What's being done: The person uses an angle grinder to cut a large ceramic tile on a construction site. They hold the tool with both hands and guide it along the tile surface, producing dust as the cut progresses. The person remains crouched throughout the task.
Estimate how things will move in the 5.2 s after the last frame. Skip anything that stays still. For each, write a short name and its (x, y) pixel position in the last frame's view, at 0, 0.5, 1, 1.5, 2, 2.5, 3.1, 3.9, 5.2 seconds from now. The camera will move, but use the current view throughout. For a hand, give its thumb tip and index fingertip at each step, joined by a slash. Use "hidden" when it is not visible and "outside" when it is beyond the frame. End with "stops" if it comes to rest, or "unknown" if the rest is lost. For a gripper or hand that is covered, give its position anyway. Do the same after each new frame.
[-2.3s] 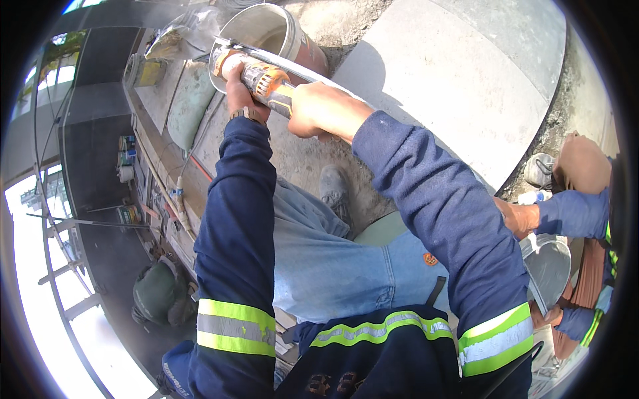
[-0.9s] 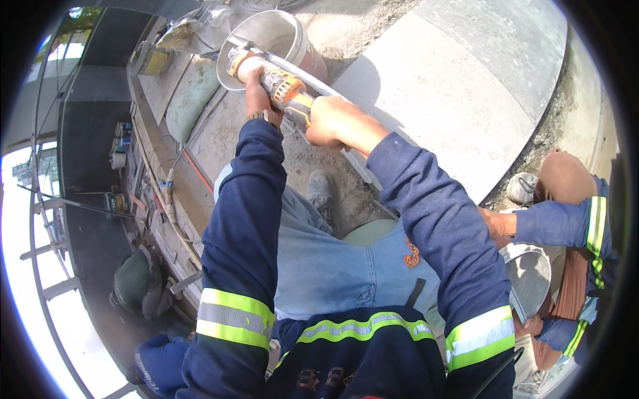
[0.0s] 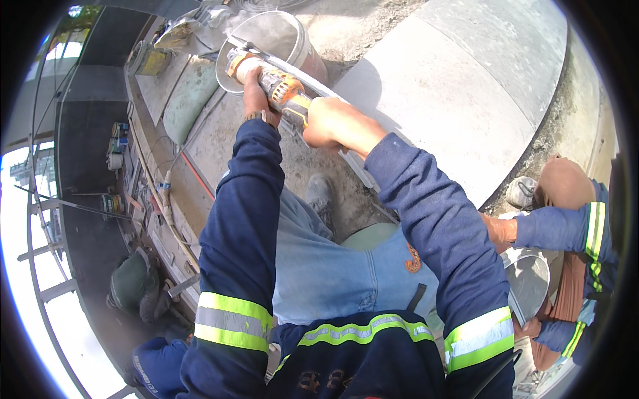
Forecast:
right hand: (318, 132)/(324, 132) (316, 130)/(320, 129) (316, 128)/(322, 130) (320, 135)/(324, 132) (323, 136)/(323, 129) (323, 139)/(325, 130) (329, 139)/(332, 138) (325, 135)/(330, 135) (320, 136)/(323, 130)

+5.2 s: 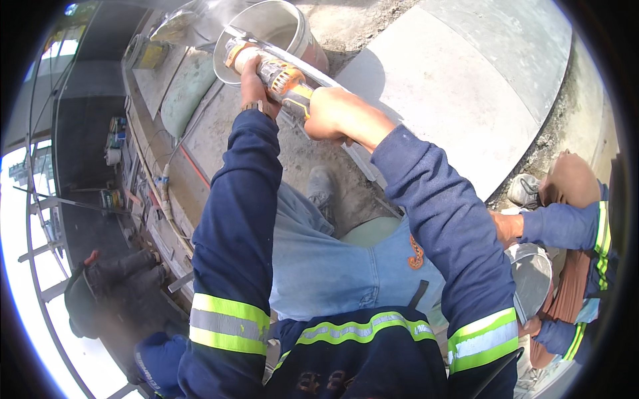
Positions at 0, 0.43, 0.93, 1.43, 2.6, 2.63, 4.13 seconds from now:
right hand: (322, 126)/(325, 120) (324, 125)/(324, 118) (325, 129)/(324, 119) (325, 131)/(324, 120) (331, 137)/(334, 124) (331, 137)/(334, 125) (328, 129)/(336, 126)

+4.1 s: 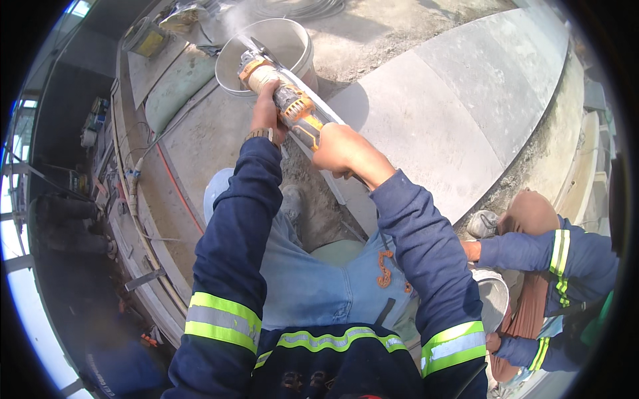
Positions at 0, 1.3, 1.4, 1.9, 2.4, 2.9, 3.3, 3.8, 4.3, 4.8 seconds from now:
orange angle grinder: (292, 105) (293, 104) (294, 104) (294, 108) (270, 93) (230, 106) (212, 92) (215, 102) (237, 89) (278, 96)
left hand: (274, 78)/(285, 82) (276, 79)/(285, 81) (275, 79)/(285, 82) (273, 81)/(284, 84) (244, 68)/(262, 70) (191, 81)/(228, 78) (189, 71)/(220, 59) (191, 73)/(215, 55) (206, 57)/(248, 53) (259, 62)/(287, 73)
right hand: (325, 160)/(330, 157) (325, 161)/(332, 160) (326, 161)/(332, 160) (327, 156)/(330, 154) (309, 151)/(314, 138) (277, 184)/(285, 172) (413, 312)/(421, 316) (432, 297)/(443, 297) (435, 298)/(445, 294) (431, 274)/(440, 273)

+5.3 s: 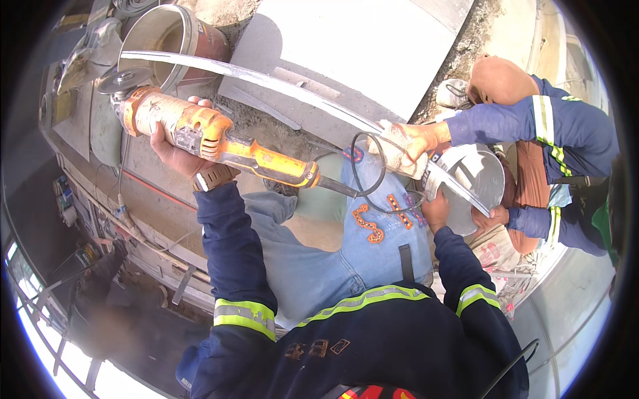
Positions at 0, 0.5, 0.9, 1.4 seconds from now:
orange angle grinder: (203, 133) (198, 141) (169, 133) (164, 114)
left hand: (151, 130)/(189, 101) (143, 143)/(177, 105) (111, 160)/(133, 101) (87, 125)/(98, 79)

